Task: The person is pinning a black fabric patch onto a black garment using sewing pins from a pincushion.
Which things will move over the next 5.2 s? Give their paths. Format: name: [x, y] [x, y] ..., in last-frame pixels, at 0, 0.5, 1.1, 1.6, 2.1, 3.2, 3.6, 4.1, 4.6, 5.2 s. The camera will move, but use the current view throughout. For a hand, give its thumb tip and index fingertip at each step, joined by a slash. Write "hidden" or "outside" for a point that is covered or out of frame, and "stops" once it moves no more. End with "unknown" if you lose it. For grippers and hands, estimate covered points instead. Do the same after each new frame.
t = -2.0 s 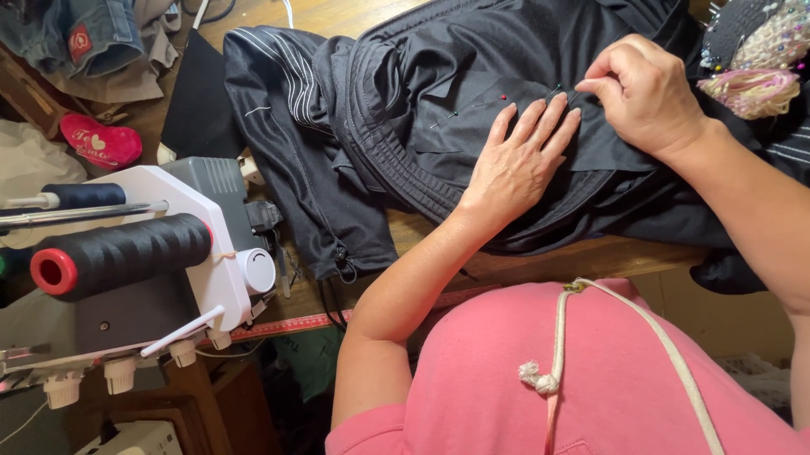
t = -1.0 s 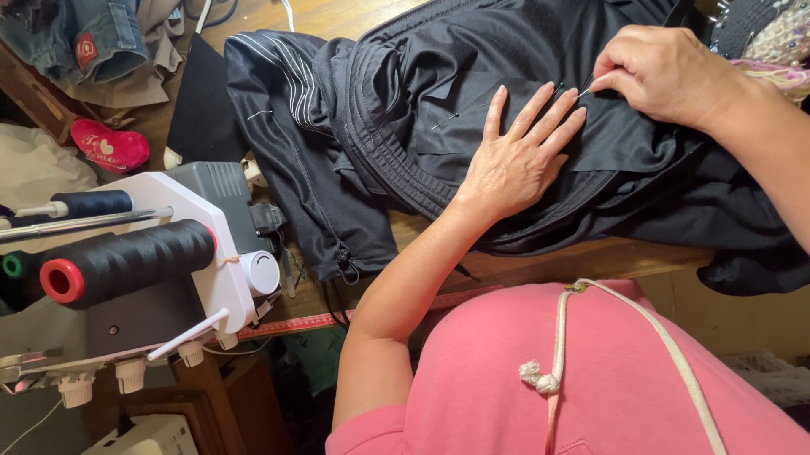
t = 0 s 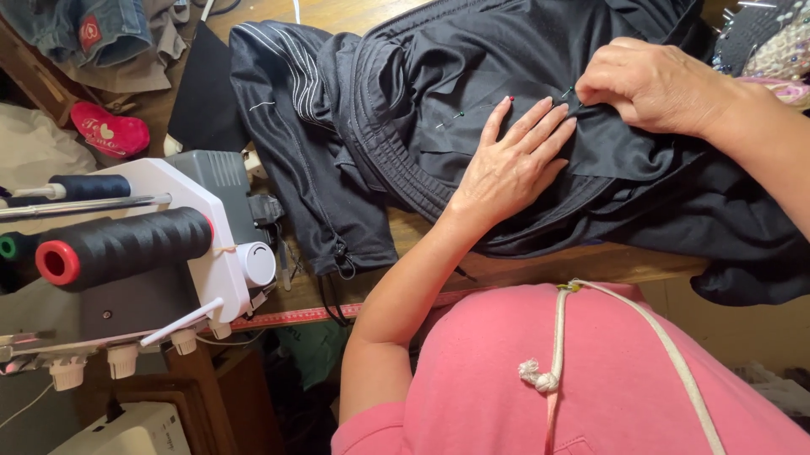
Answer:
pale-headed sewing pin: [576, 101] [584, 98] [588, 100] [621, 67] [582, 89] [576, 92] [575, 96] [574, 99] [570, 93] [578, 96]
left hand: [563, 157]/[573, 122] [562, 160]/[575, 127] [560, 162]/[587, 116] [560, 163]/[586, 116] [585, 167]/[573, 110] [581, 176]/[577, 108] [579, 176]/[570, 119] [574, 178]/[574, 117] [574, 178]/[574, 117] [562, 185]/[560, 137]
right hand: [592, 95]/[589, 97] [597, 98]/[599, 82] [597, 100]/[604, 91] [640, 57]/[646, 55] [597, 80]/[596, 82] [579, 82]/[588, 79] [577, 84]/[594, 67] [573, 89]/[586, 76] [574, 91]/[578, 83] [673, 66]/[683, 43]

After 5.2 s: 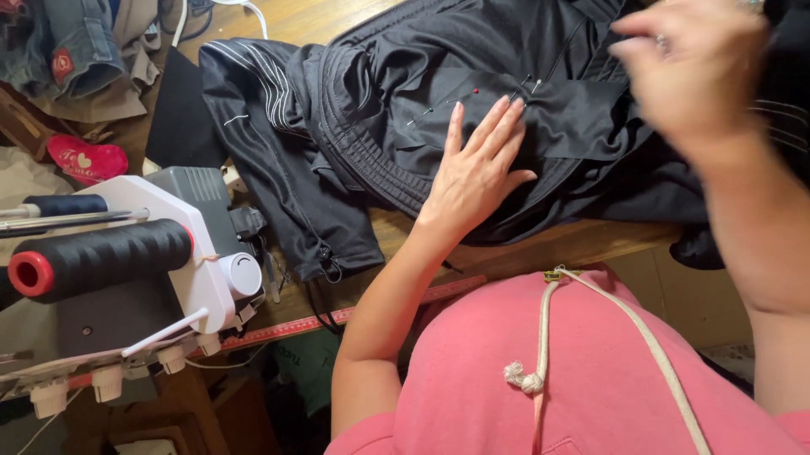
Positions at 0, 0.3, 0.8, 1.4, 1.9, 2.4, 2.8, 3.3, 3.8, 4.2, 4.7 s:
black fabric patch: [525, 120] [525, 120] [518, 117] [520, 119] [511, 109] [507, 114] stops
black garment with white stripes: [367, 129] [367, 129] [367, 129] [367, 129] [366, 133] [361, 136] [352, 136] stops
pale-headed sewing pin: [535, 86] [535, 86] [535, 86] [535, 86] [535, 86] [535, 86] [535, 86] [540, 84] [546, 72] [552, 62] [560, 46]
green-headed sewing pin: [524, 82] [524, 82] [524, 82] [524, 82] [524, 82] [524, 82] [524, 82] [524, 82] [524, 82] [524, 85] [534, 51]
left hand: [531, 171]/[522, 126] [520, 187]/[514, 160] [513, 152]/[527, 142] [513, 129]/[513, 101] [523, 221]/[509, 179] [535, 225]/[504, 177] [503, 181]/[506, 165] [510, 154]/[519, 155] [511, 147]/[513, 150] [504, 150]/[515, 152] [504, 154]/[510, 162]
right hand: [617, 49]/[622, 27] [706, 51]/[741, 31] [720, 38]/[739, 25] [613, 94]/[618, 85] [538, 106]/[539, 102] [543, 140]/[535, 138] [549, 115]/[544, 102] [542, 76]/[551, 72] [532, 64]/[539, 56] [534, 73]/[541, 66] [530, 113]/[545, 94]

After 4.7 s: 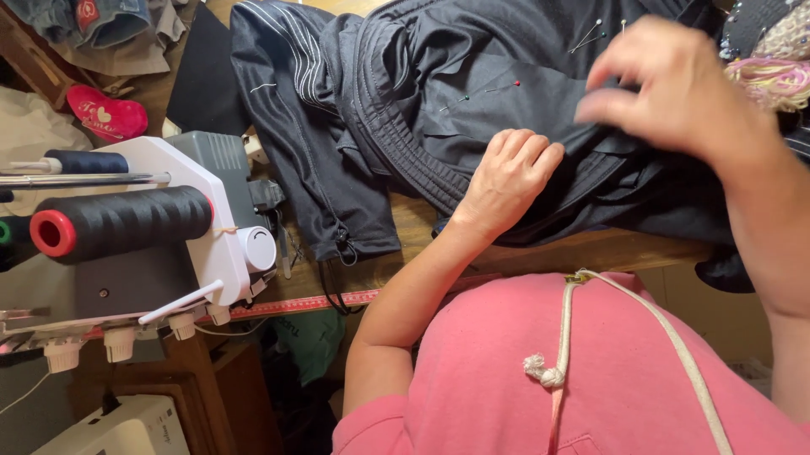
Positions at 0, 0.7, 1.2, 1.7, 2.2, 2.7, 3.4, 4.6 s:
black fabric patch: [542, 109] [532, 105] [532, 120] [536, 118] [543, 125] [547, 120] [549, 121] [544, 113]
left hand: [543, 150]/[549, 159] [465, 125]/[457, 128] [437, 127]/[450, 128] [527, 135]/[518, 82] [538, 169]/[523, 95] [540, 129]/[528, 96] [531, 152]/[539, 90] [496, 94]/[473, 39]
right hand: [575, 109]/[594, 90] [589, 127]/[577, 127] [588, 154]/[572, 161] [560, 156]/[562, 140] [556, 169]/[556, 171] [566, 109]/[590, 77] [574, 108]/[593, 108] [586, 113]/[600, 99]

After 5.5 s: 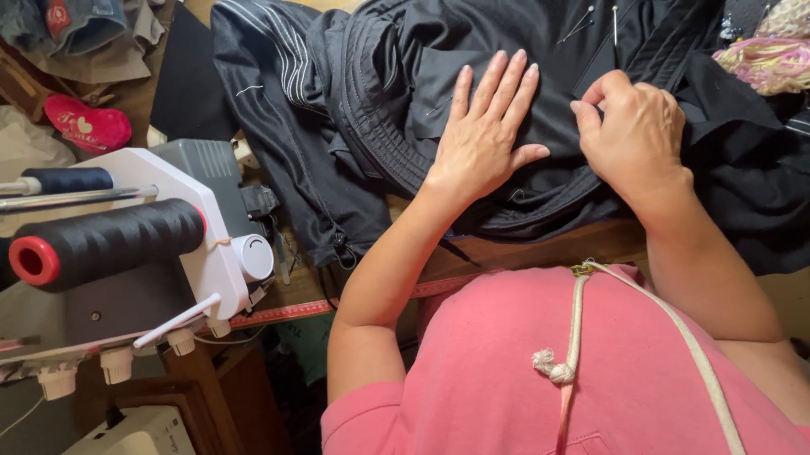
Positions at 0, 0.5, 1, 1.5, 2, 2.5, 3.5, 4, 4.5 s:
black fabric patch: [547, 109] [549, 114] [546, 119] [541, 116] [536, 97] [527, 90] [525, 97] [524, 114] [524, 115]
left hand: [548, 153]/[534, 69] [548, 163]/[552, 91] [525, 200]/[548, 93] [517, 199]/[546, 94] [499, 127]/[527, 92] [497, 110]/[496, 114] [524, 210]/[529, 161] [499, 170]/[503, 172] [439, 127]/[450, 138]
right hand: [577, 104]/[595, 108] [585, 100]/[598, 96] [548, 161]/[551, 155] [567, 127]/[568, 125] [567, 116]/[565, 116] [573, 103]/[572, 102] [544, 143]/[554, 132] [551, 147]/[552, 145] [547, 155]/[544, 163]

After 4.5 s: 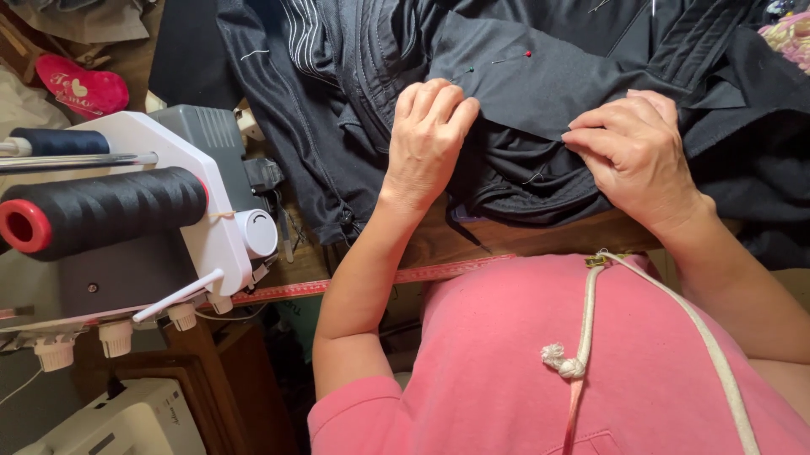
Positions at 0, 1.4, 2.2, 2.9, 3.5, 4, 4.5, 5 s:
pale-headed sewing pin: [653, 8] [653, 8] [660, 1] [616, 51] [607, 48] [602, 53] [599, 59] [591, 64]
left hand: [458, 99]/[469, 111] [604, 177]/[588, 91] [566, 135]/[572, 139] [603, 153]/[590, 104] [608, 150]/[587, 74] [598, 153]/[588, 75] [592, 159]/[580, 89] [591, 160]/[575, 94]
right hand: [571, 133]/[567, 141] outside outside [614, 34]/[628, 18] [609, 35]/[630, 40] [599, 38]/[618, 42] [604, 43]/[611, 49] [599, 49]/[605, 61]

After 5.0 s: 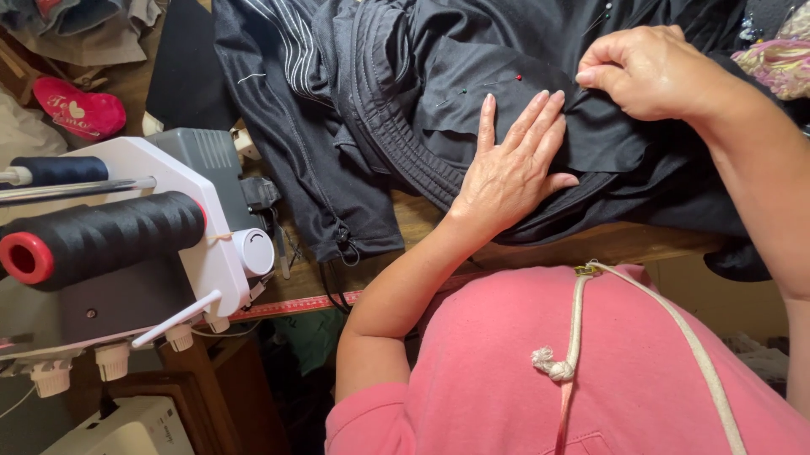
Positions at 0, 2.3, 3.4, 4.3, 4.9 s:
dark-headed sewing pin: [599, 16] [613, 16] [555, 129] [552, 139] [548, 147]
left hand: [578, 179]/[561, 117] [545, 177]/[548, 144] [544, 183]/[548, 148] [543, 187]/[534, 164] [446, 144]/[428, 103]
right hand: [583, 74]/[589, 84] [620, 19]/[690, 32] [585, 109]/[572, 126] [570, 121]/[558, 118] [533, 196]/[526, 126]

